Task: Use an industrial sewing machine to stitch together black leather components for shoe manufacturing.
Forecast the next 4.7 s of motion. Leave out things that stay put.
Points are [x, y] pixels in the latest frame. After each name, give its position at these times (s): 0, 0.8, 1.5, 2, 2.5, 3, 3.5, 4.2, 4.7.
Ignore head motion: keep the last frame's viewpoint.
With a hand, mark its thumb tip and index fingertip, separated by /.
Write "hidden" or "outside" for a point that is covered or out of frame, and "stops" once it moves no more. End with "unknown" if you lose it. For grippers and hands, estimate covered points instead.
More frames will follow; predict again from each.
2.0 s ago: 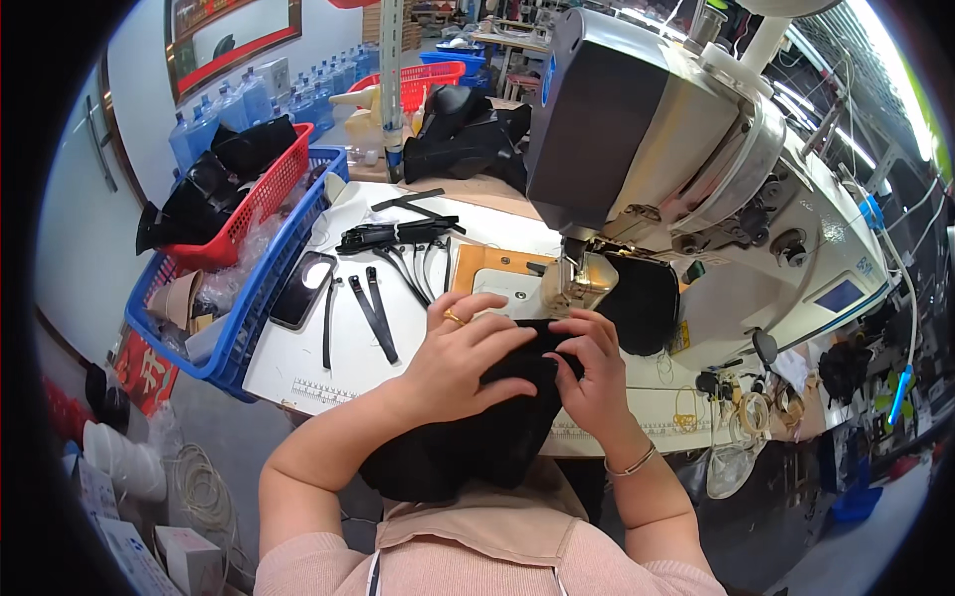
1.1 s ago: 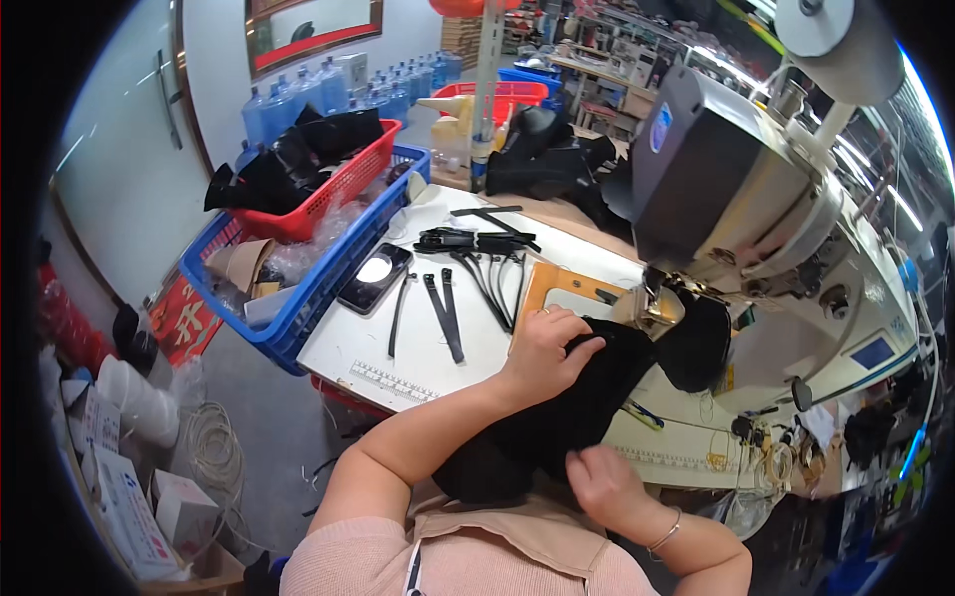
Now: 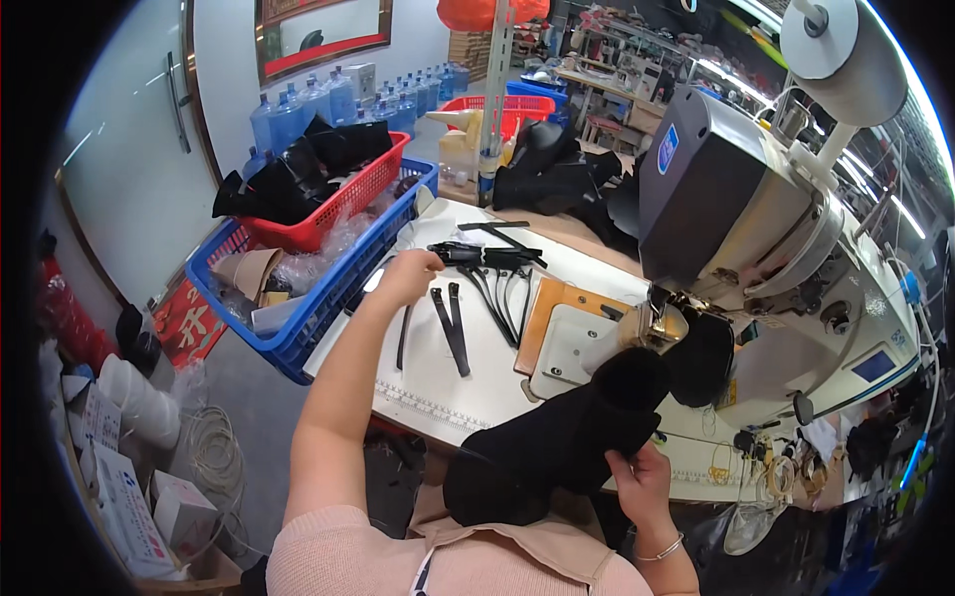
black leather boot upper: [555, 440] [577, 424] [577, 424] [577, 424] [577, 424] [577, 424] [551, 423] [514, 448] [502, 454]
tied bundle of black straps: [483, 256] [455, 179] [439, 339] [409, 215] [446, 239] stops
black leather strap: hidden hidden hidden [519, 437] [589, 423] [553, 395] [545, 380] [503, 372] [568, 387]
black leather strap: [510, 241] [510, 241] [510, 241] [510, 241] [527, 248] [534, 297] stops
left hand: [435, 275]/[440, 269] [460, 175]/[463, 167] [468, 368]/[448, 347] [425, 222]/[432, 202] [528, 253]/[537, 258] [547, 390]/[559, 381] [548, 369]/[555, 366] [531, 343]/[536, 343] [559, 392]/[550, 389]
right hand: [608, 452]/[612, 435] [577, 445]/[597, 423] [464, 453]/[484, 444] [526, 476]/[517, 475] [573, 484]/[562, 481] [530, 451]/[530, 458] [574, 410]/[573, 397] [565, 395]/[559, 379] [570, 405]/[568, 382]

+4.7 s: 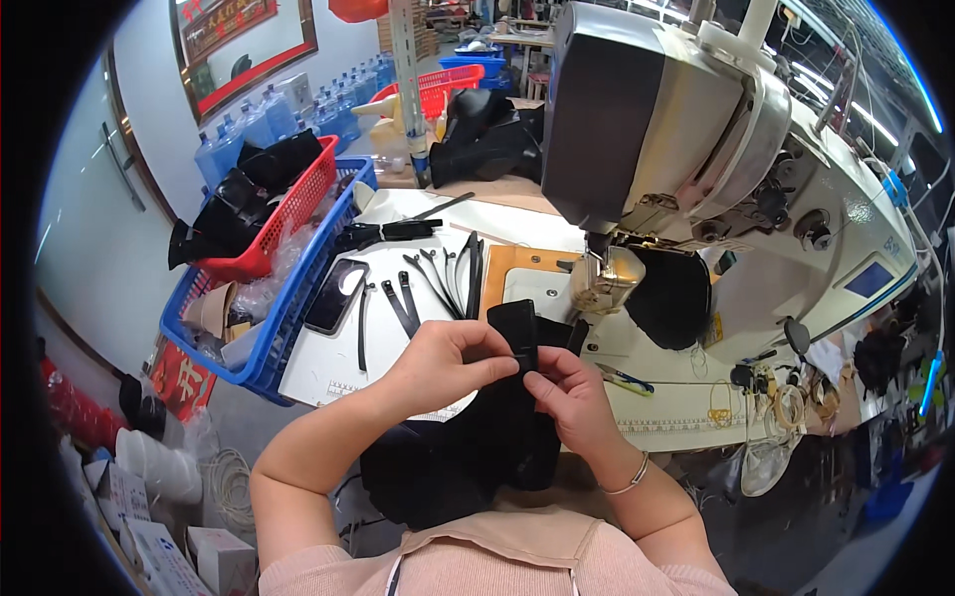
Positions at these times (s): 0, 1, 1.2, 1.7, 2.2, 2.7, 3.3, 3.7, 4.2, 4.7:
black leather boot upper: [470, 440] [475, 443] [476, 443] [479, 435] [499, 389] [501, 381] [504, 390] [512, 372] [499, 384] [504, 380]
black leather strap: [522, 359] [532, 373] [536, 373] [551, 370] hidden hidden hidden hidden hidden hidden
left hand: [512, 366]/[503, 365] [525, 374]/[507, 378] [528, 379]/[510, 375] [534, 377]/[534, 356] [552, 283]/[561, 277] [583, 279]/[596, 241] [577, 248]/[579, 241] [587, 212]/[592, 210] [580, 268]/[583, 263] [585, 253]/[591, 246]
right hand: [529, 377]/[524, 353] [534, 396]/[534, 368] [534, 394]/[533, 371] [559, 375]/[559, 365] [568, 320]/[555, 326] [585, 318]/[572, 318] [580, 324]/[567, 321] [635, 337]/[635, 321] [786, 340]/[786, 340] [786, 342]/[785, 338]

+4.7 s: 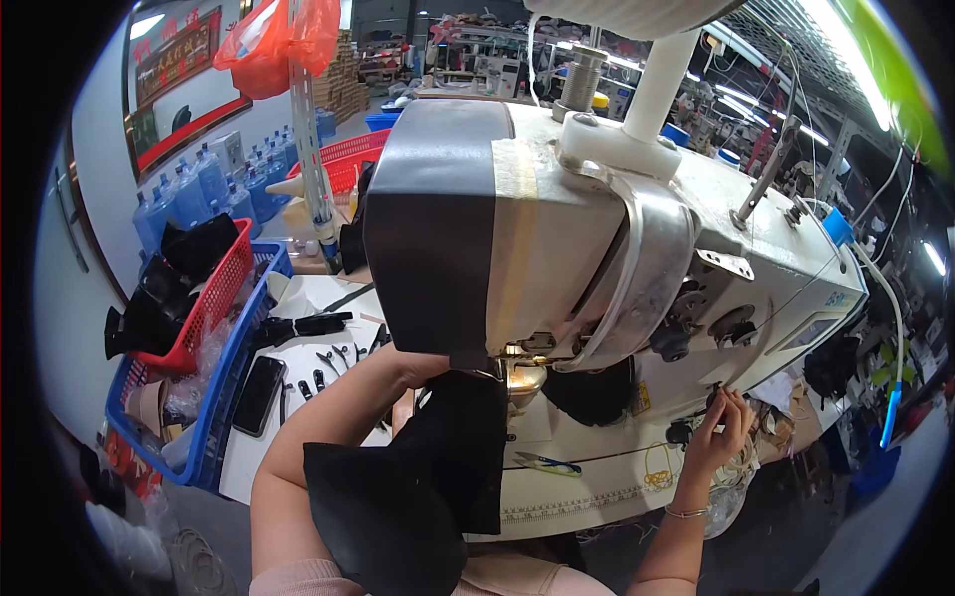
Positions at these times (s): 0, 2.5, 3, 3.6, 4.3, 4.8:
black leather boot upper: [424, 477] [419, 474] [428, 474] [431, 474] [439, 488] [436, 487]
left hand: [490, 344]/[498, 334] [454, 309]/[462, 292] [462, 314]/[468, 298] [464, 330]/[474, 313] [492, 385]/[503, 352] [495, 384]/[507, 354]
right hand: [721, 398]/[720, 393] [845, 329]/[836, 322] [862, 305]/[854, 295] [726, 390]/[729, 398] [719, 390]/[720, 404] [862, 303]/[851, 292]

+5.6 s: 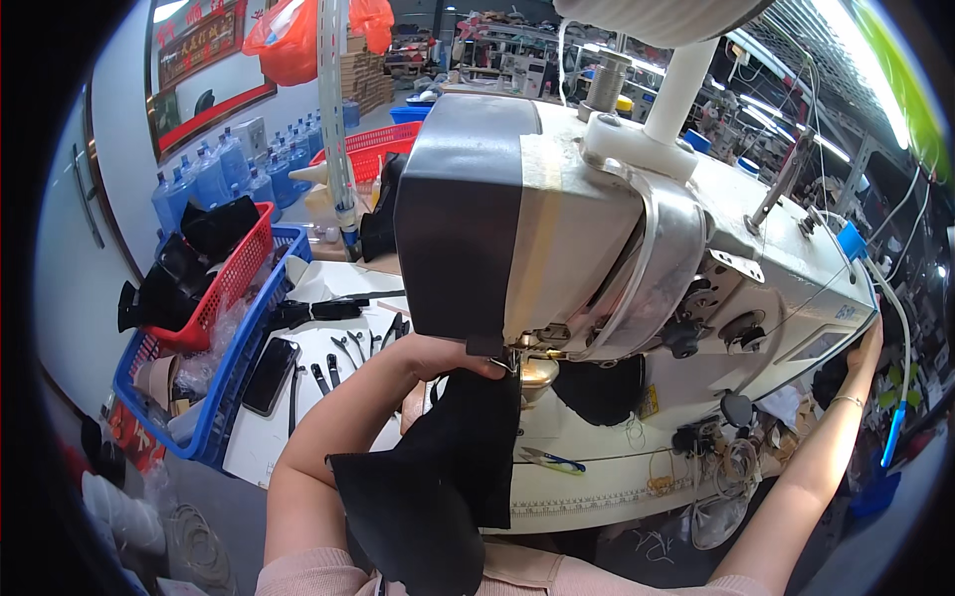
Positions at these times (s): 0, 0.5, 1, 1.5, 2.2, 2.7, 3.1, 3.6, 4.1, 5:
black leather boot upper: [437, 474] [438, 471] [439, 464] [440, 456] [414, 520] [407, 525] [403, 511] [430, 528] [436, 466] [449, 424]
blue and yellow thread snips: [552, 462] [552, 462] [552, 462] [551, 460] [497, 478] [468, 475] [511, 468] [542, 496] [573, 482] [527, 474]
right hand: [877, 300]/[867, 293] [867, 335]/[859, 322] [810, 406]/[816, 398] [562, 473]/[561, 456] [502, 484]/[505, 466] [473, 482]/[480, 467] [488, 459]/[486, 416] [547, 488]/[545, 482] [560, 463]/[562, 475] [509, 461]/[511, 451]

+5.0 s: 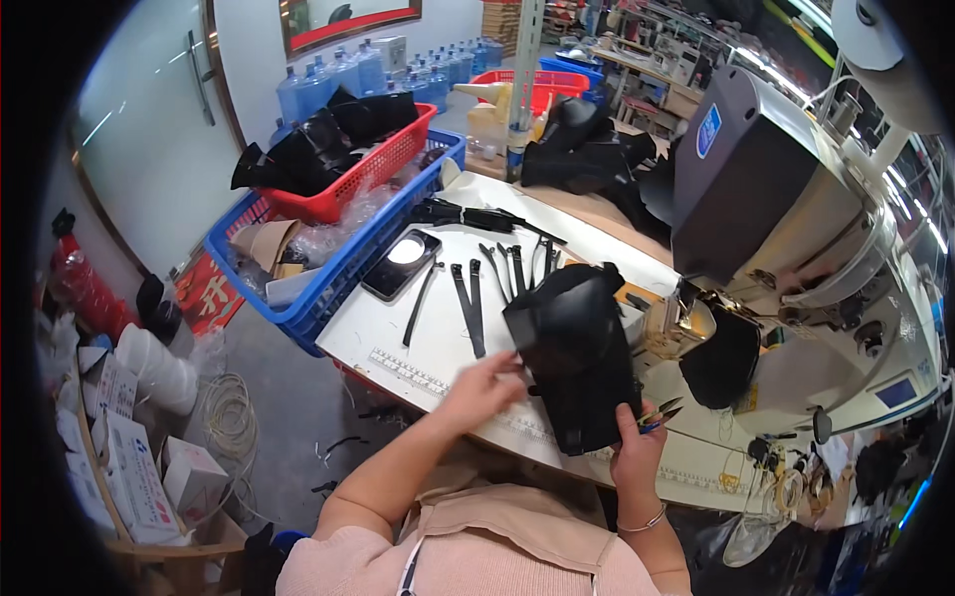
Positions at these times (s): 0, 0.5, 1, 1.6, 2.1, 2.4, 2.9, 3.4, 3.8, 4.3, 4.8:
black leather boot upper: [576, 355] [573, 350] [558, 347] [556, 342] [553, 337] [563, 339] [617, 314] [625, 306] [623, 315] [627, 333] [629, 337]
black strap with buckle: [418, 302] [416, 295] [468, 386] [532, 351] [573, 362] [586, 348] hidden hidden hidden [668, 325] [672, 325]
blue and yellow thread snips: [658, 416] [660, 400] [632, 403] [622, 401] [624, 400] [629, 389] [688, 358] [686, 349] [683, 359] [688, 364] [689, 367]
left hand: [515, 380]/[516, 354] [430, 286]/[421, 265] [498, 359]/[518, 340] [506, 329]/[495, 319] [566, 410]/[579, 373] [507, 300]/[502, 298] [634, 220]/[636, 204] [639, 206]/[644, 182] [659, 216]/[661, 196] [631, 320]/[635, 315] [640, 324]/[654, 315]
right hand: [621, 406]/[624, 398] [629, 389]/[627, 386] [592, 405]/[593, 389] [585, 399]/[586, 383] [583, 395]/[586, 385] [592, 385]/[593, 370] [644, 339]/[640, 333] [649, 329]/[640, 340] [646, 349]/[641, 350] stops

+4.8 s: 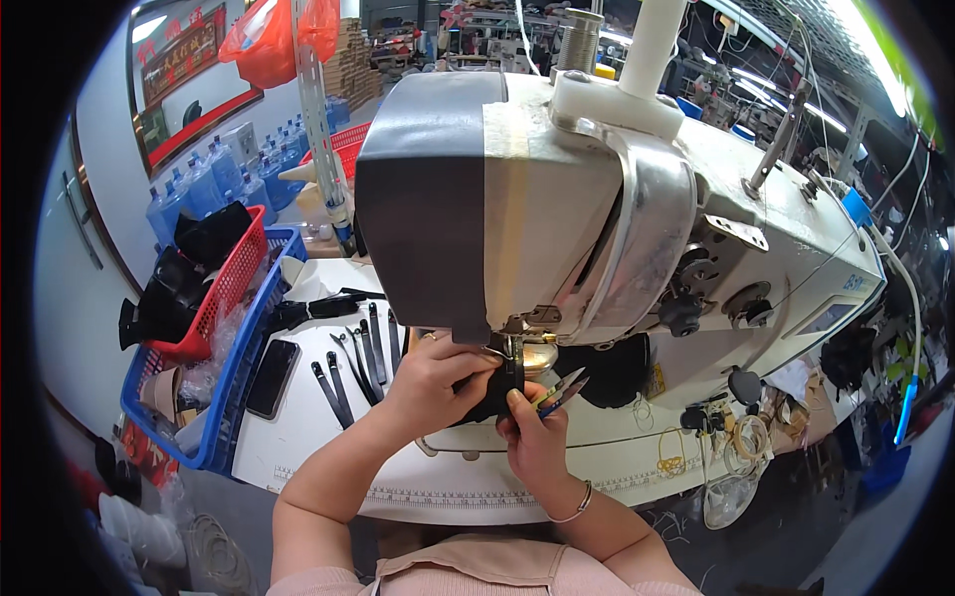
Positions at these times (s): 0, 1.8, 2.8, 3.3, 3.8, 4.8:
blue and yellow thread snips: [563, 392] [564, 385] [817, 343] [861, 328] [814, 354] [517, 434]
left hand: [486, 375]/[494, 361] [467, 395]/[506, 367] [458, 399]/[507, 366] [460, 395]/[502, 365] [481, 391]/[497, 362] [489, 378]/[502, 365]
right hand: [513, 392]/[506, 389] [518, 387]/[510, 389] [852, 350]/[855, 336] [857, 312]/[842, 302] [582, 405]/[583, 397] [532, 397]/[524, 377]

